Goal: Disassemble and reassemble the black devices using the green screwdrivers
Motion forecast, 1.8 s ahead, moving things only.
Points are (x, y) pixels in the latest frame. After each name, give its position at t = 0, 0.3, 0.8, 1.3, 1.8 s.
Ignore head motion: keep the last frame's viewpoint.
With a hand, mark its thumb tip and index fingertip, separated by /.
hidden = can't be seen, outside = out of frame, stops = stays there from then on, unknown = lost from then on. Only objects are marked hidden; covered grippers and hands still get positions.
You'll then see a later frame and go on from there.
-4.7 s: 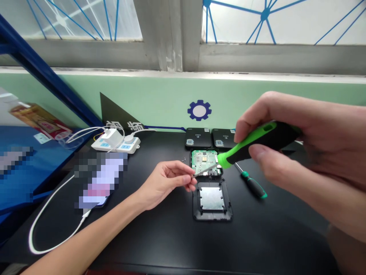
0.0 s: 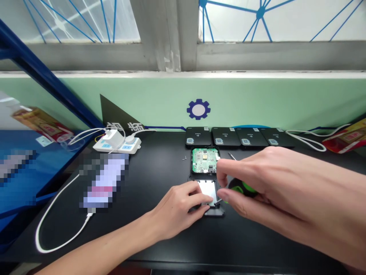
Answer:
bright green and black screwdriver: (237, 187) (236, 187) (239, 191) (229, 196) (237, 185)
black device cover with metal plate and label: (208, 196) (209, 196) (211, 197) (213, 203) (211, 197)
left hand: (206, 204)/(211, 205) (207, 204)/(215, 205) (211, 207)/(218, 205) (213, 206)/(218, 206) (211, 205)/(217, 203)
right hand: (229, 200)/(233, 197) (230, 203)/(234, 196) (227, 194)/(246, 202) (230, 216)/(232, 200) (222, 200)/(234, 196)

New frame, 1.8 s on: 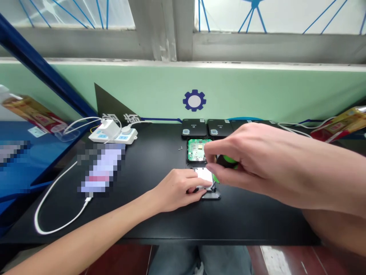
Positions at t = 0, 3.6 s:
bright green and black screwdriver: (225, 162) (270, 157)
left hand: (204, 189)/(210, 187) (182, 146)/(181, 153)
right hand: (211, 173)/(224, 173) (268, 160)/(265, 154)

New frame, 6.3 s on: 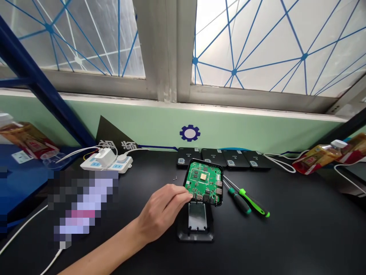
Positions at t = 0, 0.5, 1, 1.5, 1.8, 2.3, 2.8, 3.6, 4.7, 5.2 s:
black device cover with metal plate and label: (196, 220) (196, 220) (196, 220) (194, 222) (196, 231) (219, 204) (202, 186) (191, 197) (197, 195) (203, 200)
black device case with green circuit board: (204, 183) (205, 183) (199, 177) (191, 175) (192, 176) (197, 196) (197, 213) (194, 220) stops
left hand: (186, 198)/(192, 197) (187, 201)/(192, 200) (184, 191)/(188, 191) (179, 186)/(182, 186) (180, 187)/(183, 187) (188, 203)/(190, 207) (183, 191)/(183, 199) (189, 188)/(195, 185) (190, 191)/(196, 183) (192, 194)/(197, 185)

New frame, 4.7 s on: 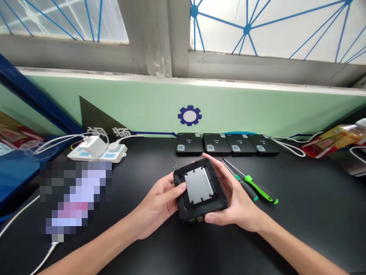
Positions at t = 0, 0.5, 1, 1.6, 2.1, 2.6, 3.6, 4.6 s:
black device cover with metal plate and label: (200, 189) (207, 194) (222, 188) (222, 185) (216, 194) (221, 195) (216, 187) (233, 231)
black device case with green circuit board: (196, 221) (196, 221) (196, 221) (191, 200) (185, 209) stops
left hand: (192, 183)/(198, 173) (194, 186)/(199, 175) (181, 177)/(176, 172) (181, 175)/(181, 172) (188, 184)/(192, 179) (191, 186)/(195, 195) (198, 200)/(203, 198) (212, 248)/(227, 260)
right hand: (205, 226)/(204, 157) (208, 239)/(205, 167) (221, 221)/(214, 162) (229, 210)/(211, 161) (230, 235)/(207, 164) (252, 228)/(205, 165) (240, 184)/(213, 155) (231, 198)/(240, 182)

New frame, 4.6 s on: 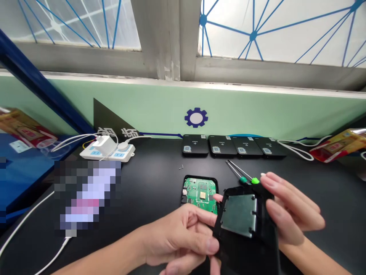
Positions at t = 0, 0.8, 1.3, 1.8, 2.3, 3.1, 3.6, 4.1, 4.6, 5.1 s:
black device cover with metal plate and label: (245, 228) (242, 156) (236, 159) (242, 165) (210, 195) (207, 194) (209, 200) (209, 199) (206, 181) (206, 175)
black device case with green circuit board: (201, 195) (202, 198) (209, 198) (208, 197) (192, 201) (191, 199) (208, 178) (207, 176) (204, 190) (207, 191)
left hand: (225, 243)/(238, 258) (189, 221)/(201, 175) (202, 223)/(205, 176) (198, 223)/(200, 168) (196, 222)/(198, 166) (203, 198)/(194, 163) (201, 184)/(201, 173) (200, 186)/(202, 173) (192, 170)/(196, 168) (202, 183)/(205, 177)
right hand: (239, 198)/(249, 182) (269, 148)/(227, 153) (257, 150)/(221, 157) (264, 173)/(229, 158) (219, 218)/(206, 185) (213, 226)/(201, 187) (220, 183)/(212, 164) (219, 180)/(216, 188) (220, 174)/(211, 185) (221, 172)/(215, 182)

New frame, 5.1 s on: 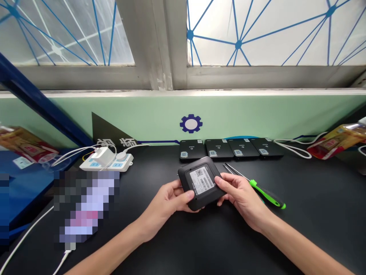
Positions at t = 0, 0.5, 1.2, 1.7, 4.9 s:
black device cover with metal plate and label: (201, 182) (204, 206) (200, 199) (201, 201) (202, 202)
black device case with green circuit board: (202, 197) (202, 221) (201, 218) (202, 220) (204, 221)
left hand: (196, 190)/(201, 183) (200, 242)/(202, 179) (193, 201)/(190, 167) (181, 175)/(182, 169) (170, 169)/(170, 174)
right hand: (215, 177)/(211, 188) (209, 181)/(204, 189) (204, 204)/(201, 180) (205, 205)/(202, 182) unknown

